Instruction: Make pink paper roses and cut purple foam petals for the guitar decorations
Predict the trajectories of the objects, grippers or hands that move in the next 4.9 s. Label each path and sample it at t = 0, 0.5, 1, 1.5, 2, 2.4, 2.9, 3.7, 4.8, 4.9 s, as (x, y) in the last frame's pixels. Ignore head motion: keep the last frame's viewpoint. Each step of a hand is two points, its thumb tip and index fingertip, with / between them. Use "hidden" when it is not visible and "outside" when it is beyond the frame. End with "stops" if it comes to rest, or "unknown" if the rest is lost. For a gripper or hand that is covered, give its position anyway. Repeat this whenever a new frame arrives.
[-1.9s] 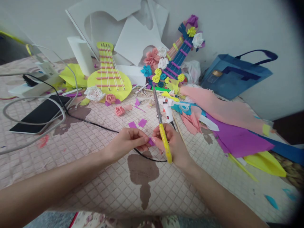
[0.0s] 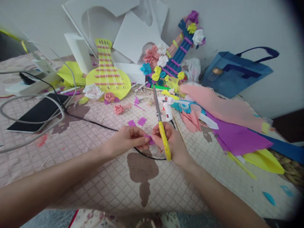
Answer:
scissors with yellow and red handles: (161, 123) (162, 122) (159, 124) (159, 124) (159, 124) (159, 123) (158, 125) (159, 127) (154, 131) (154, 131)
small purple petal piece: (151, 140) (151, 140) (150, 142) (151, 142) (148, 140) (149, 141) (150, 134) (138, 109) (140, 101) (139, 101)
left hand: (152, 140)/(150, 143) (150, 138)/(148, 141) (151, 140)/(148, 142) (151, 141)/(148, 143) (153, 148)/(150, 149) (153, 141)/(149, 144) (151, 136)/(146, 139) (138, 108)/(135, 113) (141, 102)/(138, 107) (141, 102)/(138, 107)
right hand: (149, 137)/(157, 132) (149, 135)/(155, 132) (148, 138)/(156, 133) (149, 138)/(156, 133) (149, 139)/(155, 133) (148, 137)/(155, 133) (147, 140)/(154, 135) (154, 135)/(151, 136) (147, 140)/(151, 142) (148, 139)/(150, 142)

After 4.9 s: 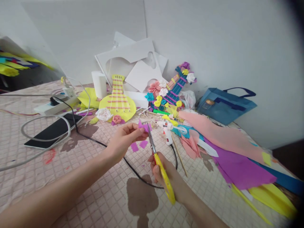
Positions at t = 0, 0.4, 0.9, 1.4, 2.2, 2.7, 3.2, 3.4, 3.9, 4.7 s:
scissors with yellow and red handles: (156, 156) (156, 156) (175, 147) (174, 146) (158, 157) (156, 158) (155, 157) (155, 157) (155, 157) (156, 155)
small purple petal piece: (145, 128) (144, 128) (156, 148) (158, 151) (145, 128) (145, 131) (146, 131) (145, 131) (145, 131) (144, 134)
left hand: (146, 129)/(143, 133) (145, 128)/(141, 133) (155, 147)/(150, 150) (159, 153)/(154, 154) (145, 129)/(141, 132) (146, 131)/(143, 135) (146, 132)/(143, 135) (146, 132)/(143, 135) (146, 132)/(143, 134) (148, 134)/(143, 137)
right hand: (150, 163)/(152, 166) (150, 163)/(151, 165) (158, 155)/(164, 150) (158, 154)/(164, 151) (151, 163)/(150, 164) (147, 163)/(149, 165) (146, 163)/(149, 167) (146, 163)/(149, 166) (147, 162)/(151, 168) (149, 160)/(152, 167)

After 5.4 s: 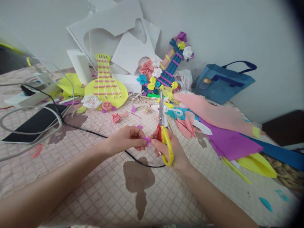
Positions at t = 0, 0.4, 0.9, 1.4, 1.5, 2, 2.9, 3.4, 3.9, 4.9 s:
left hand: (151, 143)/(145, 144) (151, 135)/(147, 138) (151, 139)/(148, 137) (148, 144)/(147, 137) (148, 141)/(146, 135) (147, 140)/(143, 136) (150, 143)/(148, 143) (151, 141)/(147, 141) (150, 142)/(147, 138) (152, 145)/(149, 137)

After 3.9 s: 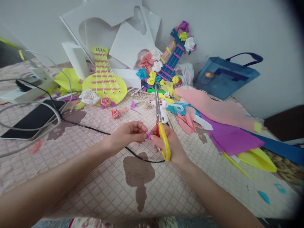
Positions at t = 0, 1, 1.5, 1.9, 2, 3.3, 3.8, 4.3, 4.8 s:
scissors with yellow and red handles: (160, 124) (159, 125) (164, 122) (163, 123) (164, 122) (163, 122) (159, 126) (155, 128) (157, 127)
small purple petal piece: (149, 136) (148, 138) (149, 135) (148, 136) (148, 136) (151, 136) (147, 138) (145, 141) (146, 141)
left hand: (150, 137)/(147, 133) (151, 140)/(149, 133) (150, 131)/(149, 139) (154, 141)/(150, 144) (155, 144)/(152, 145) (142, 138)/(152, 136) (151, 133)/(146, 139) (150, 134)/(145, 138) (151, 137)/(145, 141)
right hand: (149, 136)/(153, 133) (147, 136)/(156, 133) (151, 134)/(158, 130) (149, 136)/(156, 132) (149, 136)/(156, 132) (151, 132)/(155, 132) (148, 138)/(154, 133) (144, 141)/(151, 135) (146, 139)/(153, 134)

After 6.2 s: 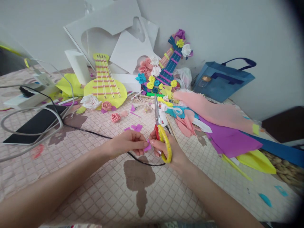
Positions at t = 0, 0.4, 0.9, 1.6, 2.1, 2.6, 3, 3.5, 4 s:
scissors with yellow and red handles: (159, 126) (158, 126) (161, 125) (162, 124) (161, 125) (160, 126) (161, 124) (158, 126) (152, 136)
small purple petal piece: (148, 147) (148, 147) (149, 140) (148, 140) (147, 138) (148, 139) (147, 137) (147, 139) (136, 122)
left hand: (151, 145)/(146, 149) (151, 146)/(146, 148) (152, 144)/(148, 141) (149, 138)/(147, 139) (149, 137)/(146, 136) (151, 134)/(146, 140) (150, 137)/(144, 141) (150, 139)/(144, 142) (139, 119)/(134, 123)
right hand: (148, 140)/(153, 136) (149, 142)/(153, 136) (151, 138)/(155, 134) (151, 138)/(155, 134) (151, 134)/(155, 135) (149, 140)/(153, 135) (150, 137)/(155, 134) (149, 139)/(153, 135) (146, 141)/(149, 147)

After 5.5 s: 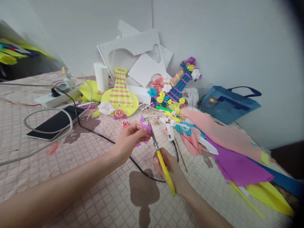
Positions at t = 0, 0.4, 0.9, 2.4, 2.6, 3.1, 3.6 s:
scissors with yellow and red handles: (159, 153) (159, 152) (159, 152) (161, 152) (161, 152) (161, 152) (164, 146)
small purple petal piece: (147, 130) (147, 129) (147, 129) (146, 128) (146, 128) (146, 128) (152, 138)
left hand: (150, 129)/(144, 132) (150, 129)/(144, 132) (150, 127)/(145, 131) (148, 126)/(144, 130) (148, 126)/(143, 130) (148, 126)/(143, 129) (154, 136)/(149, 140)
right hand: (150, 159)/(157, 162) (150, 160)/(157, 162) (150, 159)/(159, 162) (153, 159)/(159, 162) (153, 159)/(161, 163) (153, 158)/(162, 163) (156, 155)/(159, 156)

